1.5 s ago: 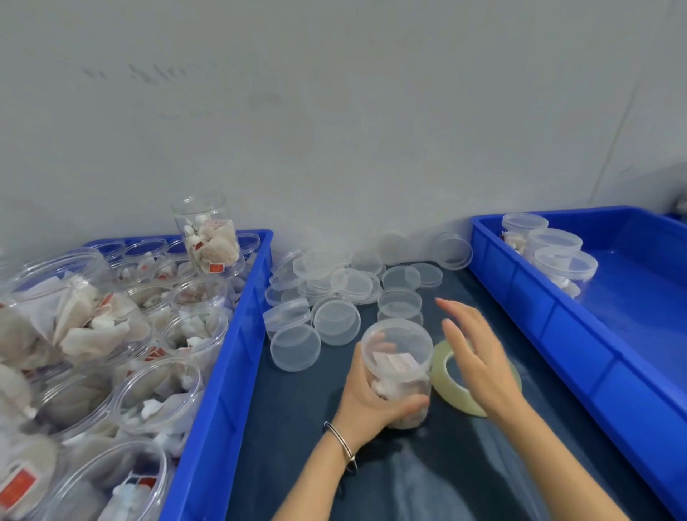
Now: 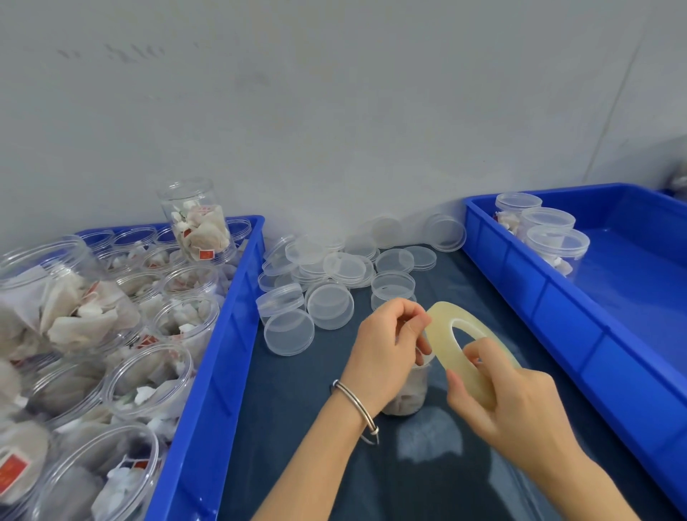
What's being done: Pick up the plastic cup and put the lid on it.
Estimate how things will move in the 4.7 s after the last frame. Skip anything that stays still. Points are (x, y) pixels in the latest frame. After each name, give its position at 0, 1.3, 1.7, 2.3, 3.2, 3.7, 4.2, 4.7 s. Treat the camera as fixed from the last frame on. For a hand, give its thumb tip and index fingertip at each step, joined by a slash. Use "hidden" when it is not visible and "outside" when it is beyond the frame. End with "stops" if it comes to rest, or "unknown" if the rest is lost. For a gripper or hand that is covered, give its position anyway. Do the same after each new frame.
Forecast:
lidded clear plastic cup of sachets: (406, 378) (406, 378) (402, 360) (405, 362) (405, 350) (402, 346) (401, 332) (407, 329)
roll of clear yellowish tape: (472, 354) (501, 357) (500, 353) (502, 354) (491, 341) (489, 343) (497, 304) (475, 289)
left hand: (425, 315)/(431, 327) (379, 381)/(380, 391) (379, 369)/(381, 378) (382, 374)/(380, 383) (384, 340)/(358, 307) (420, 361)/(392, 324) (399, 352)/(390, 312) (432, 349)/(410, 310)
right hand: (447, 374)/(466, 375) (441, 375)/(430, 331) (438, 364)/(429, 333) (441, 368)/(430, 337) (440, 355)/(416, 309) (442, 359)/(432, 295) (488, 319)/(514, 330) (453, 308)/(473, 315)

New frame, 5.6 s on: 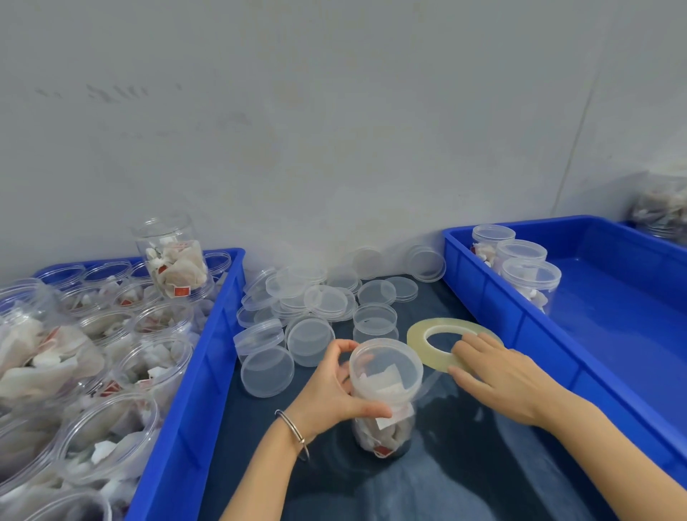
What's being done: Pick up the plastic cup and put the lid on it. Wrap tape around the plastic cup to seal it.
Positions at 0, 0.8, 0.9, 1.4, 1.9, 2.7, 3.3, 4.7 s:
lidded clear plastic cup of sachets: (384, 397) (387, 376) (384, 377) (376, 384) (377, 377) (379, 364) (385, 354) (539, 264)
roll of clear yellowish tape: (454, 345) (459, 336) (454, 332) (435, 327) (435, 334) (446, 329) (461, 332) (425, 385)
left hand: (384, 421)/(367, 354) (412, 402)/(379, 346) (404, 405)/(378, 347) (379, 414)/(372, 341) (411, 395)/(367, 323) (411, 346)/(380, 323) (412, 335)/(381, 320) (583, 287)/(551, 261)
right hand: (446, 361)/(461, 368) (446, 362)/(475, 360) (452, 361)/(474, 357) (419, 342)/(437, 346) (413, 344)/(434, 351) (416, 342)/(437, 345) (420, 338)/(445, 347) (528, 293)/(550, 260)

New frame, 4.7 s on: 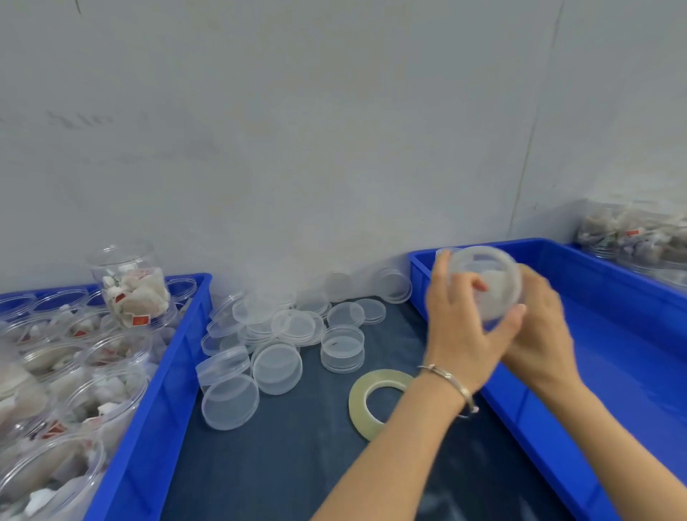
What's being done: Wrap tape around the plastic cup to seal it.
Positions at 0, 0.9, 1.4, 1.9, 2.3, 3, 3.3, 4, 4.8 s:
lidded clear plastic cup of sachets: (485, 288) (498, 324) stops
clear plastic cup of sachets: (13, 387) (13, 387) (13, 387) (13, 387) outside (255, 378) (308, 417) (310, 432) (319, 431)
translucent round plastic lid: (230, 402) (230, 402) (230, 402) (230, 402) (230, 402) (230, 402) (230, 402) (226, 391) (315, 395)
left hand: (521, 310)/(494, 285) (498, 394)/(510, 340) (275, 349)/(287, 349) (105, 334)/(106, 293) outside (292, 345)/(294, 349) (252, 409)/(249, 381) (244, 414)/(264, 367) (341, 408)/(337, 362)
right hand: (477, 316)/(496, 284) (514, 352)/(519, 339) (322, 363)/(310, 334) (147, 378)/(156, 342) (139, 391)/(140, 353) (251, 415)/(285, 368) (293, 472)/(318, 410) (295, 496)/(317, 415) (297, 493)/(315, 416)

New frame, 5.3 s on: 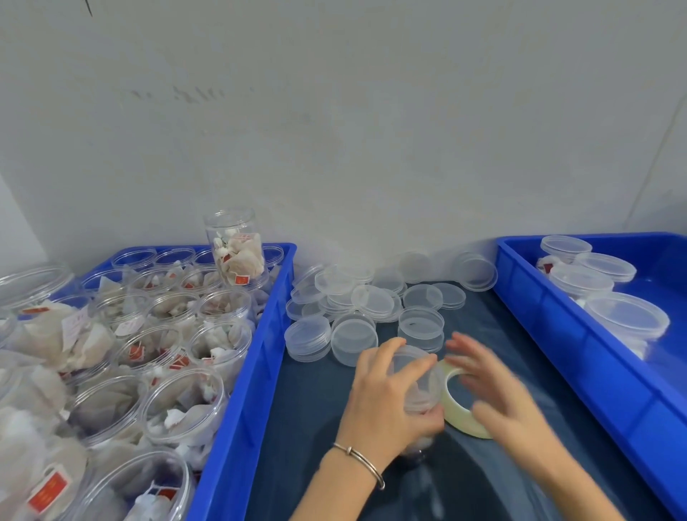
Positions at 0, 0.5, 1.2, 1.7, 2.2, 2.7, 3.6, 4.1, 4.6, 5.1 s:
roll of clear yellowish tape: (472, 397) (472, 397) (472, 397) (472, 397) (472, 397) (522, 384) (524, 364) (522, 364) (506, 372) (511, 374)
clear plastic cup of sachets: (413, 406) (418, 410) (423, 405) (425, 398) (445, 397) (454, 406) stops
translucent round plastic lid: (412, 376) (421, 382) (425, 378) (427, 369) (449, 378) stops
left hand: (438, 408)/(436, 357) (455, 439)/(418, 376) (434, 433)/(422, 382) (439, 421)/(423, 359) (465, 445)/(434, 380) (453, 383)/(401, 325) (491, 353)/(486, 324) (488, 358)/(482, 330) (457, 336)/(461, 347) (474, 373)/(465, 349)
right hand: (459, 404)/(448, 339) (369, 367)/(384, 322) (405, 392)/(385, 369) (391, 383)/(380, 345) (459, 346)/(440, 325) (517, 367)/(523, 399) (517, 364)/(513, 380) (512, 365)/(509, 378) (496, 366)/(500, 385) (499, 369)/(506, 390)

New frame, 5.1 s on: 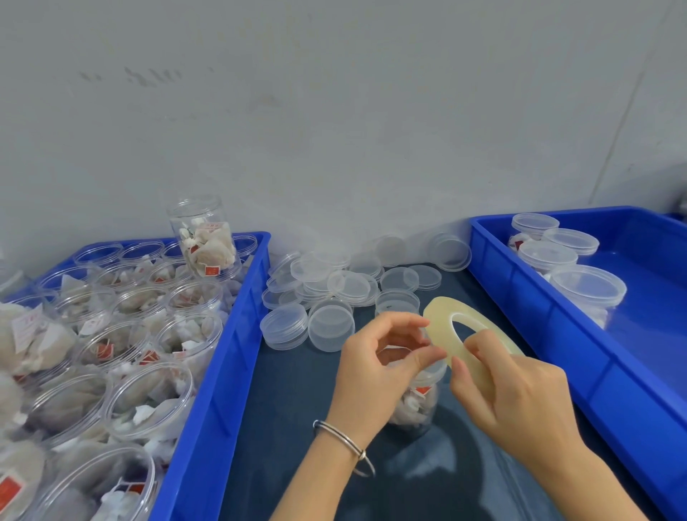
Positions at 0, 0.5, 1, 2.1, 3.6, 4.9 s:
roll of clear yellowish tape: (473, 348) (523, 331) (518, 370) (509, 365) (520, 345) (466, 325)
clear plastic cup of sachets: (412, 387) (412, 387) (412, 387) (415, 370) (410, 370) (403, 377)
translucent round plastic lid: (413, 359) (413, 359) (413, 359) (416, 345) (411, 346) (400, 351)
left hand: (439, 349)/(429, 327) (392, 343)/(397, 353) (373, 393)/(382, 392) (377, 358)/(379, 326) (433, 390)/(399, 349) (455, 388)/(390, 308)
right hand: (459, 343)/(471, 364) (482, 351)/(481, 282) (463, 383)/(449, 347) (455, 374)/(447, 354) (491, 350)/(529, 364) (442, 354)/(455, 352)

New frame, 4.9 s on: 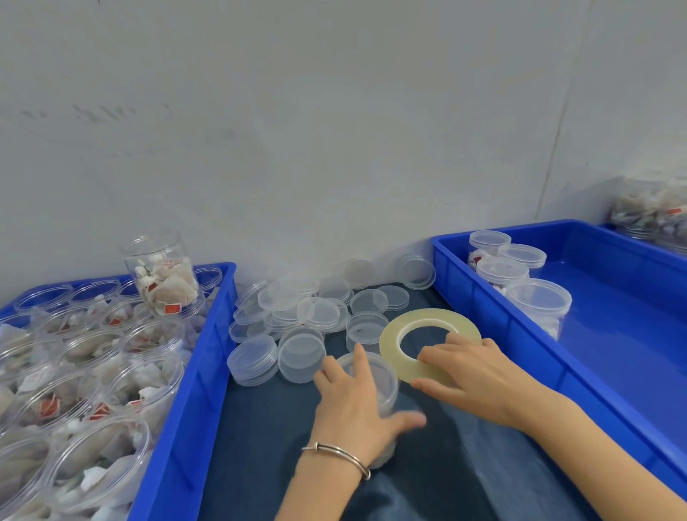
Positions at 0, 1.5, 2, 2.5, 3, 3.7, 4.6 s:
roll of clear yellowish tape: (430, 347) (429, 341) (423, 345) (431, 348) (429, 342) (430, 341) (463, 372)
clear plastic cup of sachets: (368, 410) (373, 407) (379, 407) (370, 400) (366, 394) (363, 392) (342, 355)
translucent round plastic lid: (365, 382) (372, 379) (378, 377) (367, 368) (365, 366) (360, 364) (340, 327)
left hand: (425, 412)/(357, 335) (344, 396)/(406, 364) (427, 404)/(413, 369) (391, 395)/(401, 360) (407, 373)/(403, 359) (399, 367)/(397, 355) (368, 328)/(368, 321)
right hand: (410, 378)/(423, 374) (412, 366)/(438, 367) (401, 354)/(431, 371) (425, 361)/(443, 365) (407, 359)/(432, 359) (406, 367)/(437, 374) (418, 387)/(459, 412)

